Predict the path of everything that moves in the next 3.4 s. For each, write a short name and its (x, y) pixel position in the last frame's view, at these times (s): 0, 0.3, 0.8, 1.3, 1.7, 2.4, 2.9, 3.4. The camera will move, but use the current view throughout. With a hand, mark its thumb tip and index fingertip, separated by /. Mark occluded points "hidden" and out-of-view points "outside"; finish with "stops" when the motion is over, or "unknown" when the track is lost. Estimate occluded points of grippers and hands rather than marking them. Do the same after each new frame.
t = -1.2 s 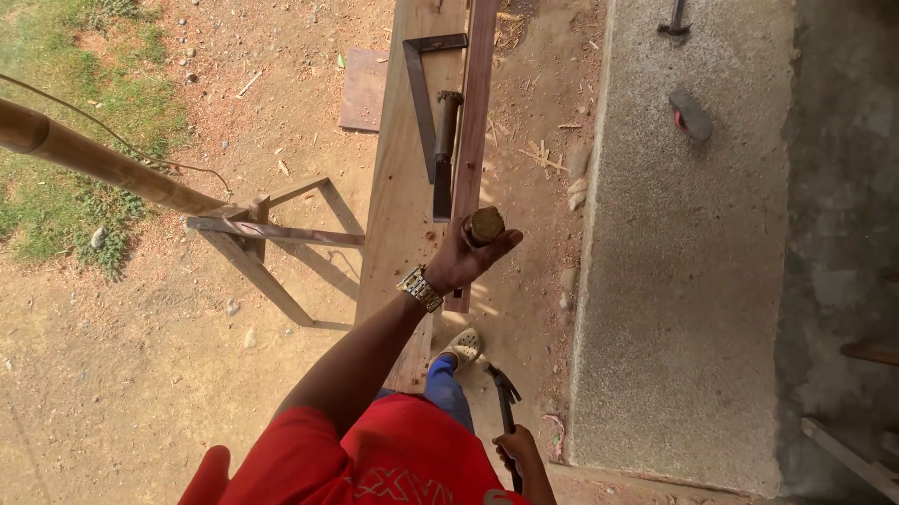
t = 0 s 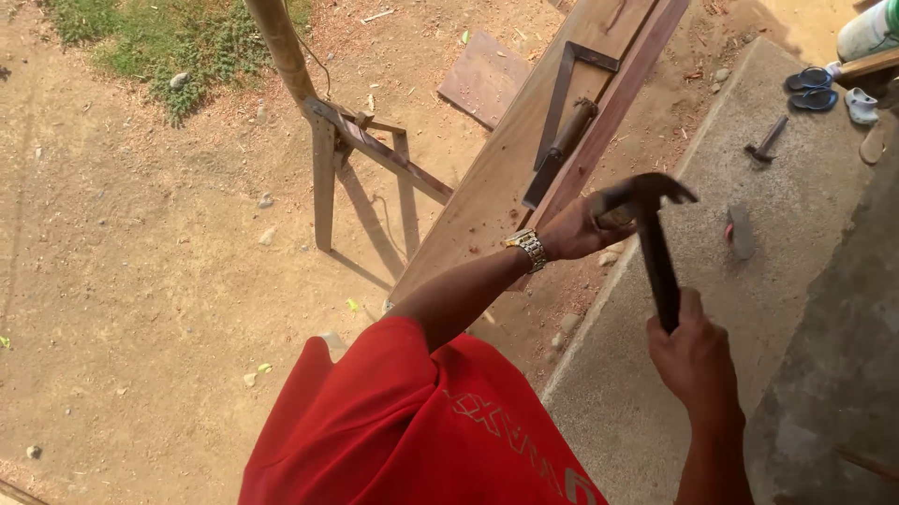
black claw hammer: (659, 267) (716, 273) (640, 273) (839, 309) (617, 283) (619, 296) (595, 325) (544, 365)
wooden-handled chisel: (608, 215) (611, 215) (605, 225) (609, 227) (601, 235) (606, 232) (614, 229) (614, 225)
left hand: (629, 234)/(624, 225) (629, 238)/(620, 234) (632, 238)/(628, 229) (626, 248)/(627, 236) (623, 251)/(629, 245) (622, 249)/(620, 245) (623, 254)/(619, 246) (641, 245)/(621, 247)
right hand: (661, 307)/(682, 295) (682, 330)/(720, 316) (654, 315)/(678, 301) (729, 322)/(772, 321) (603, 331)/(629, 322) (584, 331)/(607, 331) (542, 329)/(557, 329) (515, 362)/(519, 377)

